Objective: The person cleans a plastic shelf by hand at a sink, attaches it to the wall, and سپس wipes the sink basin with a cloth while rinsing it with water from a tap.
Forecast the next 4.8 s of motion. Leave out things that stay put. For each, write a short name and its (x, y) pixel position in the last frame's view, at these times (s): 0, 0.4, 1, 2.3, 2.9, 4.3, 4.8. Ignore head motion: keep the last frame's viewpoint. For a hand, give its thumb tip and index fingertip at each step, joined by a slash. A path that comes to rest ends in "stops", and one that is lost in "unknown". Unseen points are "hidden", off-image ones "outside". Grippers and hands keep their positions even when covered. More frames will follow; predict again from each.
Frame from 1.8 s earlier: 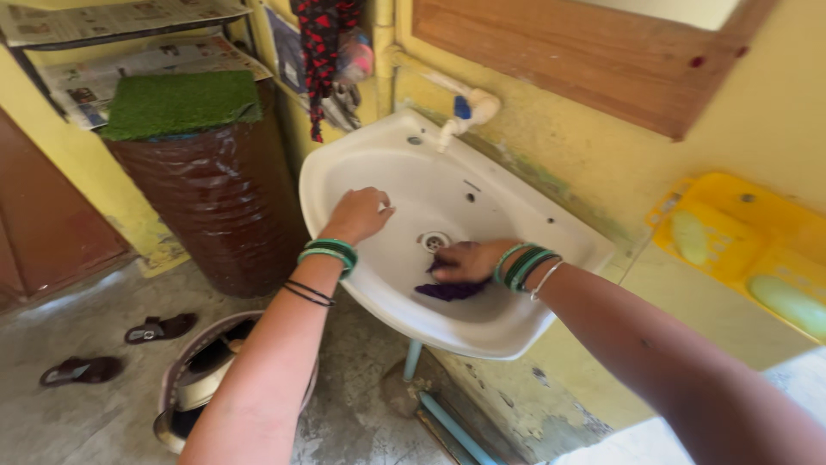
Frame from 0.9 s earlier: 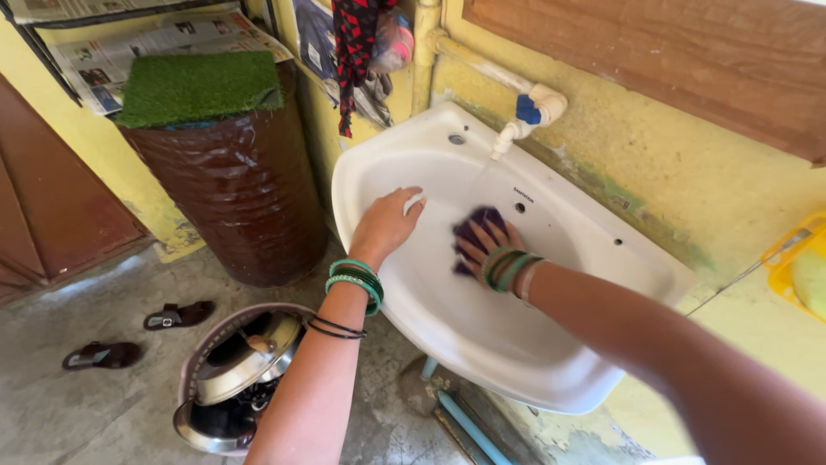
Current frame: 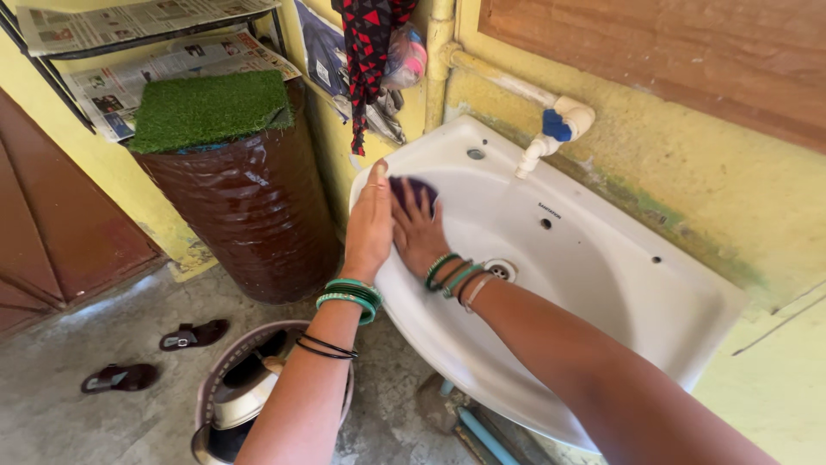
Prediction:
purple cloth: (413, 195) (451, 166) (584, 220) (447, 321) (436, 203) (498, 241) (495, 232)
left hand: (380, 183)/(382, 163) (428, 212)/(407, 189) (430, 239)/(406, 208) (414, 248)/(407, 207) (415, 216)/(394, 188) (427, 240)/(404, 222) (477, 207)/(480, 219)
right hand: (393, 229)/(392, 194) (434, 191)/(443, 152) (557, 245)/(577, 201) (429, 313)/(427, 278) (399, 235)/(410, 195) (463, 273)/(456, 247) (520, 194)/(501, 202)

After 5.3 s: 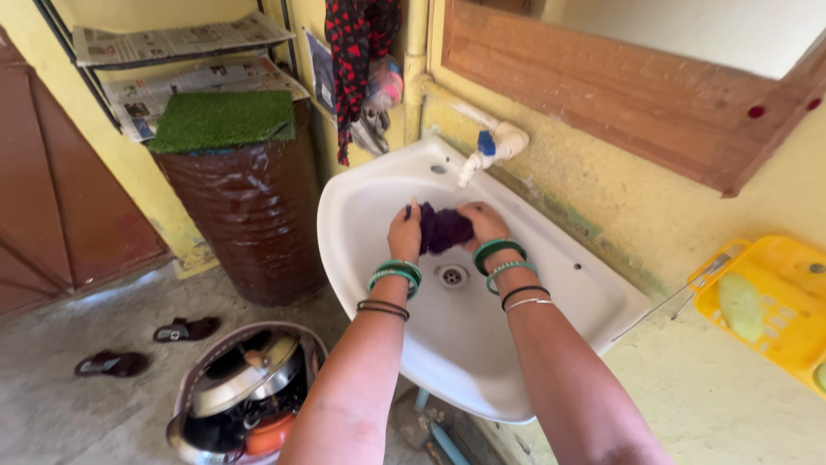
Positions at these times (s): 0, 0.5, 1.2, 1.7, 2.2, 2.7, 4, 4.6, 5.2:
purple cloth: (443, 229) (449, 223) (453, 216) (433, 234) (444, 222) (444, 250) (440, 210) (445, 228) (449, 245)
left hand: (416, 205)/(416, 208) (461, 220)/(450, 212) (478, 218)/(451, 205) (416, 197)/(422, 205) (451, 201)/(442, 195) (438, 200)/(437, 206) (444, 202)/(437, 193) (439, 201)/(437, 212) (436, 210)/(435, 218)
right hand: (457, 207)/(457, 209) (460, 204)/(440, 219) (465, 208)/(448, 221) (445, 207)/(423, 216) (457, 202)/(432, 221) (450, 202)/(448, 224) (456, 201)/(446, 206) (457, 201)/(452, 224) (470, 133)/(483, 133)

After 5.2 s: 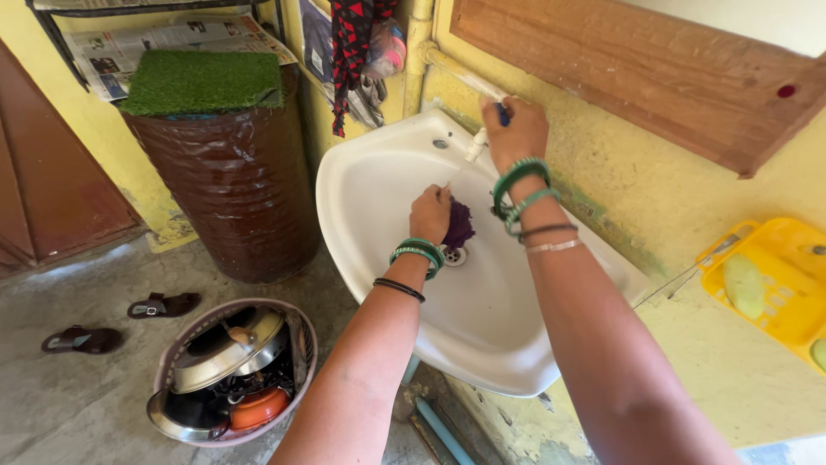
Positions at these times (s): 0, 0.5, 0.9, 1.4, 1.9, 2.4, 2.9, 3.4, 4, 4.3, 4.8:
purple cloth: (457, 225) (459, 225) (452, 200) (483, 212) (478, 209) (475, 206) (471, 203) (485, 207) hidden hidden hidden
left hand: (446, 189)/(443, 197) (449, 185)/(445, 197) (455, 172)/(444, 184) (500, 212)/(492, 201) (441, 189)/(458, 195) (432, 197)/(447, 205) (457, 180)/(470, 174) (505, 205)/(503, 194) (452, 183)/(468, 190) (448, 185)/(462, 193) (443, 182)/(460, 192)
right hand: (489, 109)/(501, 110) (489, 119)/(490, 109) (470, 187)/(465, 198) (486, 188)/(466, 186) (464, 193)/(460, 217) (445, 207)/(453, 230) (482, 182)/(487, 170) (500, 187)/(474, 189) (463, 188)/(460, 209) (455, 193)/(460, 216) (452, 197)/(458, 219)

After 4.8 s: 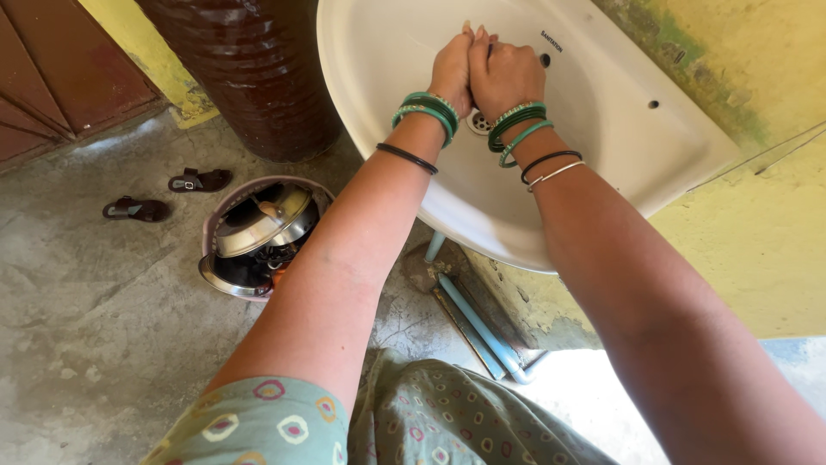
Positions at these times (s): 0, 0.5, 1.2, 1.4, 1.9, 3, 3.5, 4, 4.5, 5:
purple cloth: hidden (508, 36) (485, 27) (511, 35) (475, 36) hidden hidden (475, 67) (501, 37) hidden
left hand: (472, 24)/(493, 39) (488, 6)/(495, 41) outside/(494, 19) (537, 13)/(513, 16) (489, 18)/(498, 22) (448, 25)/(475, 40) (451, 31)/(468, 44) (455, 13)/(473, 34) (523, 23)/(518, 11) (485, 15)/(506, 32)
right hand: (479, 37)/(485, 72) (507, 6)/outside (523, 3)/(508, 3) (543, 13)/(500, 30) (511, 32)/(493, 71) (482, 32)/(489, 76) (477, 38)/(487, 79) (493, 27)/(485, 68) (535, 20)/(500, 47) (494, 34)/(499, 50)

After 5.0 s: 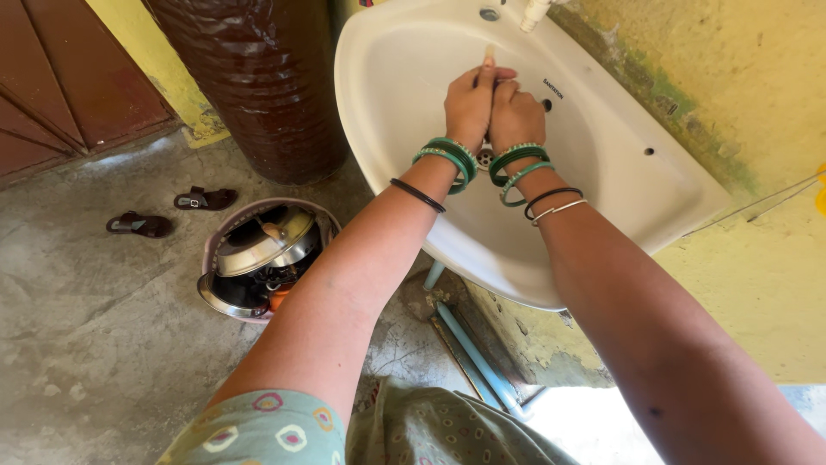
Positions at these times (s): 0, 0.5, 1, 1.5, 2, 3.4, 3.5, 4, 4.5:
purple cloth: hidden hidden hidden hidden (512, 74) (521, 144) (516, 152) (520, 202) (475, 203)
left hand: (492, 62)/(511, 77) (468, 71)/(492, 85) (469, 78)/(476, 94) (472, 73)/(471, 95) (560, 50)/(547, 60) (525, 74)/(530, 101) (511, 101)/(523, 120) (456, 179)/(478, 150) (492, 133)/(508, 105)
right hand: (500, 79)/(505, 93) (491, 84)/(493, 121) (477, 92)/(481, 117) (472, 102)/(481, 128) (516, 63)/(489, 80) (531, 116)/(543, 127) (525, 129)/(546, 116) (660, 104)/(661, 92) (495, 180)/(534, 121)

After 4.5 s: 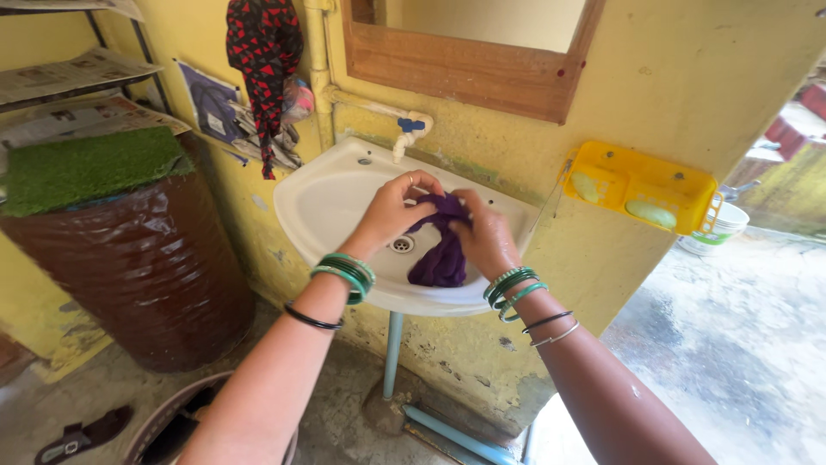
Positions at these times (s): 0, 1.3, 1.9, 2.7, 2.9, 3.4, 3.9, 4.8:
purple cloth: (441, 243) (487, 264) (494, 232) (497, 214) (482, 205) (414, 180) (354, 163) (318, 225)
left hand: (436, 207)/(437, 193) (387, 251)/(378, 259) (383, 254)/(376, 264) (392, 254)/(382, 263) (395, 257)/(379, 258) (398, 249)/(377, 248) (373, 230)/(357, 230) (357, 225)/(329, 213)
right hand: (446, 228)/(451, 195) (464, 270)/(479, 239) (469, 246)/(498, 216) (459, 225)/(498, 200) (447, 215)/(478, 187) (388, 190)/(399, 163) (334, 168)/(346, 150) (289, 244)/(279, 239)

